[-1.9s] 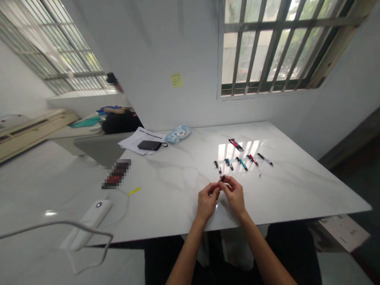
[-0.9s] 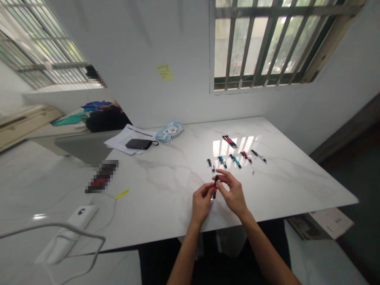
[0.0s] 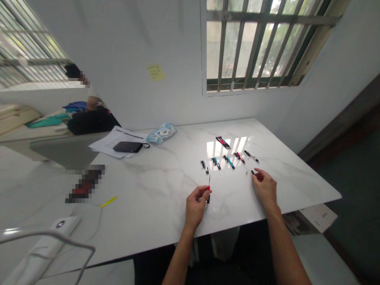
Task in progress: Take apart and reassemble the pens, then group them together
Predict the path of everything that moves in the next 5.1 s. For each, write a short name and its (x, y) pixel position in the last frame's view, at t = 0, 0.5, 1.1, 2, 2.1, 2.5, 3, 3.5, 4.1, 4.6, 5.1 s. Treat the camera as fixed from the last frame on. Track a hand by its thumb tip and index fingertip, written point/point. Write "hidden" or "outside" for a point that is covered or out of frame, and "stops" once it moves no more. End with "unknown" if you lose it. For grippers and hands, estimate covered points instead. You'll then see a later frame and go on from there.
thin pen ink refill: (210, 180) (210, 180) (211, 184) (251, 173) (258, 173) (260, 179) (257, 182) (256, 182) (258, 185) stops
left hand: (209, 191)/(209, 189) (210, 191)/(210, 190) (212, 195)/(212, 193) (213, 187)/(211, 189) (214, 189)/(213, 191) (213, 188)/(213, 190) (214, 189)/(214, 191) (214, 189)/(214, 190) (225, 194)/(223, 201) (221, 193)/(221, 191) (210, 189)/(215, 187)
right hand: (254, 175)/(255, 169) (249, 174)/(249, 172) (212, 187)/(212, 187) (252, 176)/(251, 176) (259, 174)/(259, 174) (265, 185)/(263, 182) (261, 186)/(258, 183) (260, 185)/(257, 182) (225, 198)/(218, 194) (251, 178)/(245, 174) (251, 179)/(248, 174)

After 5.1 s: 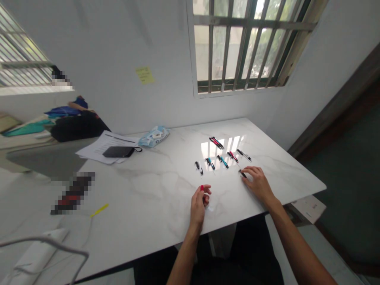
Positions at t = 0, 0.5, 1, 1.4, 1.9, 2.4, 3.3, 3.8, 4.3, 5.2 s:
red pen barrel: (203, 192) (203, 192) (210, 193) (218, 190) (239, 175) (253, 173) (246, 174) (246, 174) (246, 173) (246, 176)
left hand: (204, 189)/(210, 187) (204, 189)/(210, 187) (212, 188)/(209, 180) (214, 189)/(214, 185) (229, 189)/(226, 185) (242, 183)/(244, 182) (244, 177)/(241, 166) (240, 178)/(240, 167) (242, 178)/(243, 168) (180, 167)/(181, 168)
right hand: (244, 177)/(241, 172) (242, 173)/(241, 166) (226, 193)/(226, 189) (223, 191)/(226, 192) (247, 174)/(247, 174) (256, 175)/(258, 178) (251, 178)/(251, 179) (251, 178)/(251, 179) (252, 178)/(251, 179) (222, 146)/(224, 146)

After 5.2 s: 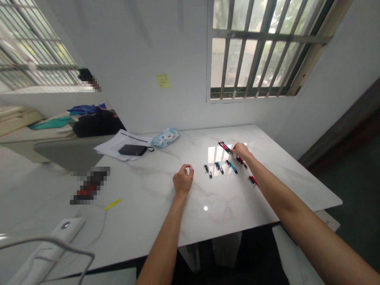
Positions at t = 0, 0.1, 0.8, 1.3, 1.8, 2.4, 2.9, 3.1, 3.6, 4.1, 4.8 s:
teal pen barrel: (226, 149) (226, 149) (198, 165) (205, 169) (211, 174) (215, 180) (217, 187) (220, 190) (223, 187) stops
black pen grip section: hidden hidden (205, 163) (210, 167) (214, 170) (219, 173) (221, 174) stops
left hand: (191, 168)/(191, 168) (191, 168)/(192, 168) (204, 170)/(200, 161) (206, 171)/(208, 168) (211, 172)/(214, 174) (219, 181)/(220, 180) (226, 186)/(224, 186) (225, 186)/(223, 184) stops
right hand: (232, 150)/(233, 150) (231, 151)/(233, 151) (208, 158)/(210, 161) (212, 164)/(212, 164) (217, 169)/(217, 168) (239, 179)/(235, 177) (221, 180)/(232, 187) (221, 178)/(226, 183) (225, 179)/(223, 167) (223, 180)/(220, 168) (221, 180)/(220, 168)

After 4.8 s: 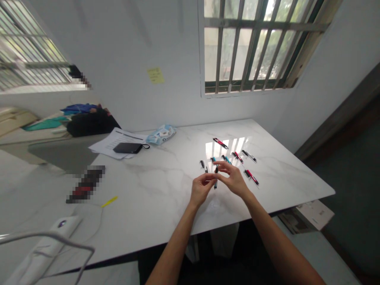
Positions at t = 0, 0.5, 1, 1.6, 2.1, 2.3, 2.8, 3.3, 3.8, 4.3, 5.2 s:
teal pen barrel: (216, 180) (216, 182) (217, 182) (216, 182) (217, 184) (217, 180) (213, 176) (226, 181) (227, 181) (232, 178) (232, 177)
black pen grip section: (217, 169) (221, 155) (236, 176) stops
thin pen ink refill: hidden (217, 170) (217, 170) (217, 170) (219, 174) (224, 172) (226, 179) (243, 182) (243, 186) (242, 183) hidden
left hand: (217, 179)/(216, 178) (218, 180)/(217, 178) (219, 180)/(217, 178) (219, 180)/(217, 178) (220, 181)/(219, 179) (220, 181)/(218, 180) (223, 174)/(221, 175) (229, 181)/(228, 182) (231, 181)/(229, 180) (234, 179)/(234, 178) (233, 171)/(236, 168)
right hand: (214, 175)/(213, 163) (221, 159)/(222, 145) (239, 179)/(236, 171) (237, 177)/(234, 170) (219, 177)/(218, 176) (228, 170)/(228, 170) (226, 182)/(225, 181) (243, 183)/(243, 180) (244, 189)/(243, 184) (243, 186)/(240, 183) (232, 185)/(235, 189)

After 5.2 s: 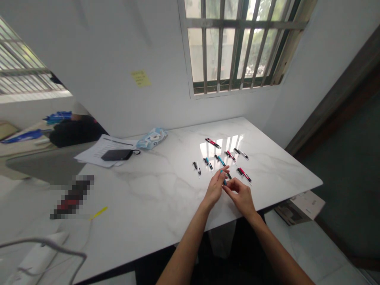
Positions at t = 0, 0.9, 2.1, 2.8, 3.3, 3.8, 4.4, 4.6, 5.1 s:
teal pen barrel: (224, 177) (231, 176) (241, 177) (237, 178) (233, 178) (233, 178) (233, 177) (233, 178) (231, 181)
left hand: (224, 171)/(228, 168) (228, 180)/(226, 178) (230, 183)/(232, 182) (229, 182)/(230, 182) (230, 181)/(230, 181) (226, 178)/(225, 176) (226, 179)/(227, 179) (225, 181)/(225, 181) (183, 163)/(183, 164)
right hand: (224, 186)/(228, 189) (237, 172)/(237, 170) (244, 185)/(242, 182) (241, 186)/(239, 184) (240, 187)/(237, 185) (240, 188)/(237, 186) (239, 188)/(236, 186) (239, 186)/(237, 184) (224, 149)/(224, 150)

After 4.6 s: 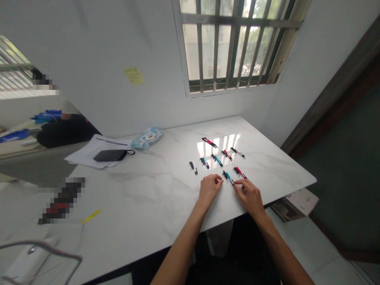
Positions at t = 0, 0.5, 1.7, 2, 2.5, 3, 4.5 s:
red pen with black grip: (210, 142) (210, 142) (192, 164) (198, 167) (195, 182) (192, 178) (195, 184)
left hand: (221, 180)/(222, 181) (179, 163)/(180, 164) (193, 169)/(194, 164) (198, 171)/(201, 168) (200, 180)/(203, 177) (196, 176)/(199, 176) (198, 179)/(201, 186)
right hand: (236, 185)/(234, 184) (221, 148)/(221, 149) (195, 160)/(199, 166) (202, 163)/(204, 168) (203, 176)/(205, 174) (230, 161)/(233, 159) (195, 176)/(198, 177)

